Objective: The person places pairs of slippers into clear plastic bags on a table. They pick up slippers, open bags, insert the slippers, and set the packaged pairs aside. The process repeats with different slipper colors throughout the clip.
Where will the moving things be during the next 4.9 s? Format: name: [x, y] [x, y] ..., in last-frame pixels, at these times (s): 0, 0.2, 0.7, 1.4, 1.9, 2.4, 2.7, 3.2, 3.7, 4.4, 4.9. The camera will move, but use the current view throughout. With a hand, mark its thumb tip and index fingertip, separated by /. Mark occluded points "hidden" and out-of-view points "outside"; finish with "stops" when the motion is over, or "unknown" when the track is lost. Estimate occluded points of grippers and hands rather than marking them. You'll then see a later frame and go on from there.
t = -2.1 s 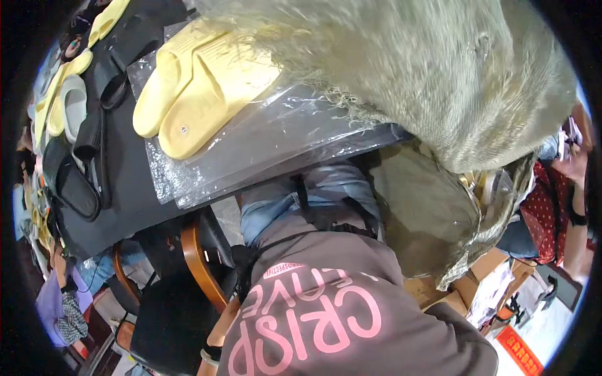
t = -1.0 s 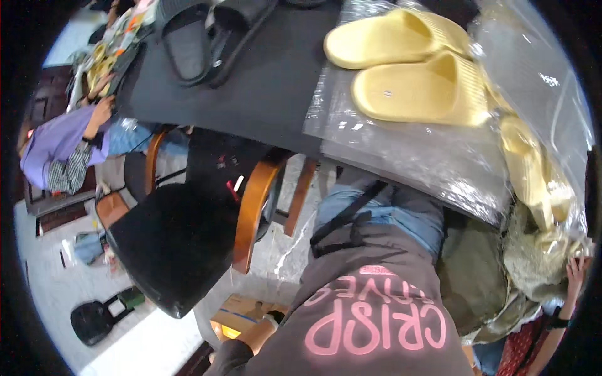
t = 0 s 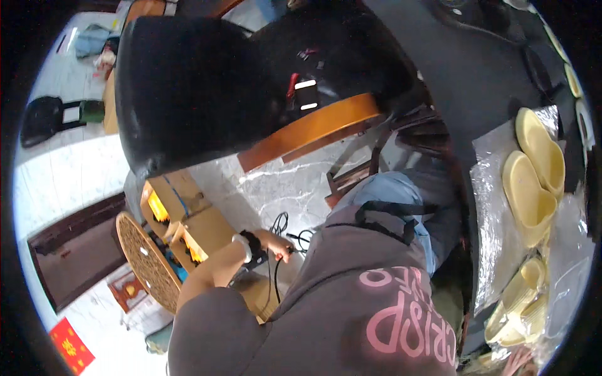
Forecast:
pile of bagged slippers: [550, 277] [550, 277] [550, 277] [550, 277] [550, 277] [550, 277] [550, 277] [550, 277] [550, 277] [559, 302] [559, 288]
black cable: [290, 246] [292, 249] [301, 241] [304, 219] hidden hidden hidden hidden hidden hidden hidden
left hand: [287, 262]/[285, 258] [291, 263]/[286, 259] [296, 255]/[301, 246] [291, 232]/[309, 214] [346, 207]/[356, 196] [357, 184]/[355, 180] [366, 161]/[362, 161] [522, 181]/[546, 161] [494, 163]/[520, 145] [497, 168]/[519, 140] [500, 168]/[524, 144]

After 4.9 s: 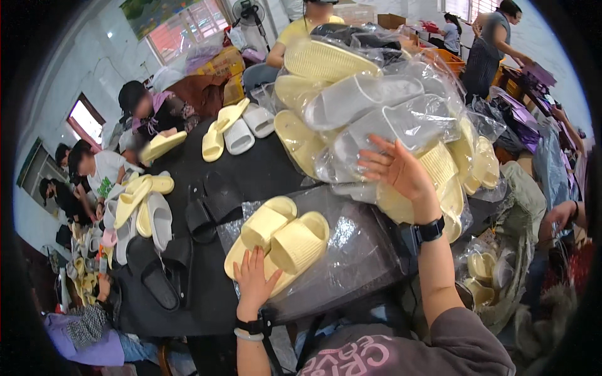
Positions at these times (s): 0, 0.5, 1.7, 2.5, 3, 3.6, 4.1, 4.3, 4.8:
pair of yellow slippers: [279, 244] [279, 244] [276, 258] [278, 256] [266, 254] [268, 251] [243, 280] [204, 284] [150, 304]
pair of gray slippers: [378, 120] [369, 131] stops
clear plastic bag: [378, 120] [369, 131] stops
left hand: [279, 272]/[258, 248] [274, 264]/[258, 243] [264, 268]/[256, 264] [266, 266]/[257, 264] [249, 265]/[246, 255] [249, 267]/[245, 257] [232, 293]/[225, 291] [197, 297]/[192, 293] [149, 320]/[147, 322]
right hand: [397, 138]/[368, 137] [345, 214]/[334, 194] [390, 251]/[394, 241] [384, 267]/[381, 263] [390, 277]/[397, 260] [314, 283]/[317, 253] [327, 285]/[328, 255] [330, 283]/[331, 254] [331, 281]/[332, 252]

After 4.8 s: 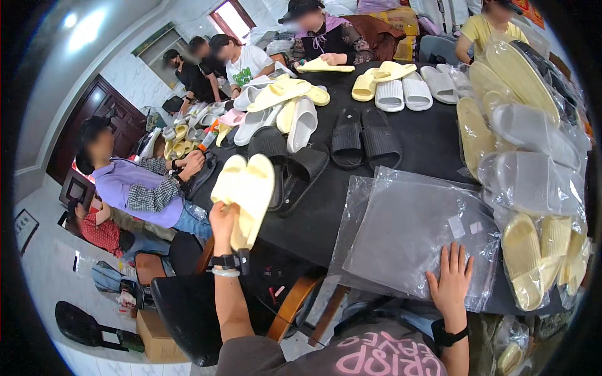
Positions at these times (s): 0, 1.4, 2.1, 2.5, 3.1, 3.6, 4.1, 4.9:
pair of yellow slippers: [245, 193] [233, 204] [244, 220] [228, 202] [205, 174] stops
left hand: [232, 205]/[228, 207] [222, 205]/[222, 199] [192, 214]/[193, 208] [218, 223]/[219, 214] [205, 184]/[211, 173] [197, 136]/[193, 123] [320, 329]/[322, 321] [342, 346]/[345, 342]
right hand: [429, 273]/[447, 248] [448, 265]/[458, 240] [454, 260]/[463, 235] unknown

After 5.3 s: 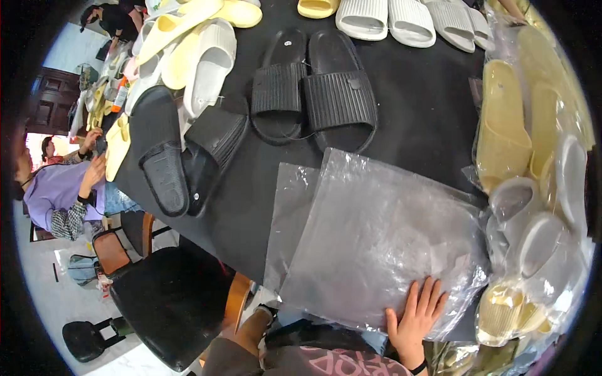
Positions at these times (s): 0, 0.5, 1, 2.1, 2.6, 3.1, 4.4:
pair of black slippers: [186, 150] [186, 150] [189, 142] [233, 158] [117, 200] [130, 146] [123, 188]
left hand: [284, 306]/[285, 300] [250, 284]/[254, 271] [203, 175]/[192, 162] [227, 180]/[213, 163] [148, 221]/[142, 208] [127, 169]/[138, 159] [305, 239]/[279, 202]
right hand: [389, 309]/[416, 284] [396, 294]/[423, 272] [396, 285]/[423, 263] [399, 285]/[426, 263] [400, 284]/[426, 263] [406, 283]/[430, 262] [420, 298]/[457, 285]

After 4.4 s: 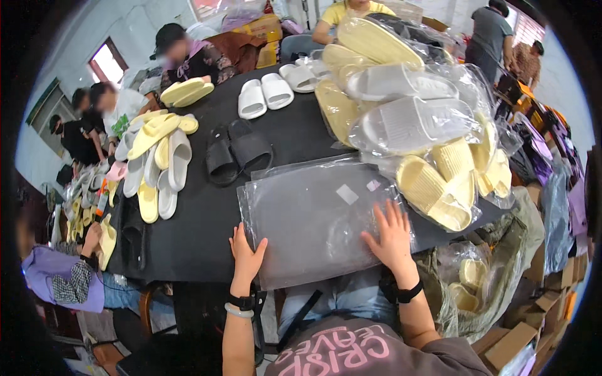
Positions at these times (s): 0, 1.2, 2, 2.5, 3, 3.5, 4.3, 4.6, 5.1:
stack of clear plastic bags: [322, 221] [303, 223] [330, 220] [329, 218] [320, 229] [286, 236] [293, 231] stops
black ribbed slipper: [220, 156] [220, 156] [220, 156] [220, 156] [220, 156] [220, 156] [220, 156] [209, 159] [206, 139]
black ribbed slipper: [251, 147] [251, 147] [251, 147] [251, 147] [251, 147] [251, 147] [238, 151] [241, 140] [250, 129]
left hand: [265, 241]/[240, 224] [243, 233]/[238, 224] [279, 225]/[261, 211] [274, 213]/[263, 205] [261, 233]/[251, 217] [231, 247]/[214, 229] [252, 185]/[249, 170] [251, 166]/[248, 150] [230, 159]/[222, 144]
right hand: [367, 234]/[379, 203] [373, 239]/[386, 210] [396, 224]/[407, 205] [393, 227]/[403, 207] [391, 232]/[401, 212] [344, 243]/[348, 218] unknown

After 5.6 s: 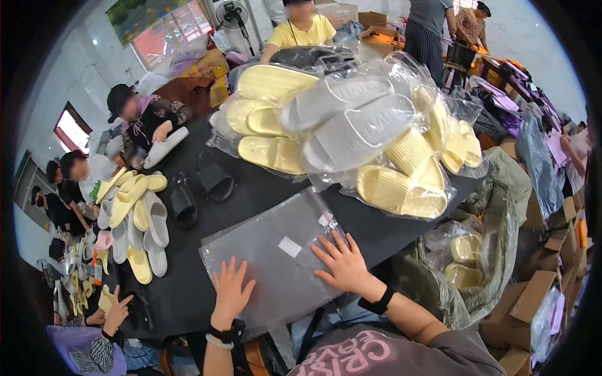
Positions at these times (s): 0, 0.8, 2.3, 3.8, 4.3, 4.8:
pair of gray slippers: [348, 120] [348, 120] [348, 120] [268, 264] [326, 245] [453, 216]
clear plastic bag: [352, 122] [352, 122] [352, 122] [277, 262] [285, 259] [285, 256]
left hand: [250, 282]/[239, 261] [278, 295]/[260, 275] [234, 297]/[223, 284] [240, 284]/[231, 270] [252, 282]/[228, 272] [269, 285]/[238, 267]
right hand: [317, 272]/[314, 246] [339, 215]/[340, 173] [283, 305]/[277, 285] [280, 278]/[269, 273] [351, 260]/[344, 255] [455, 240]/[453, 215]

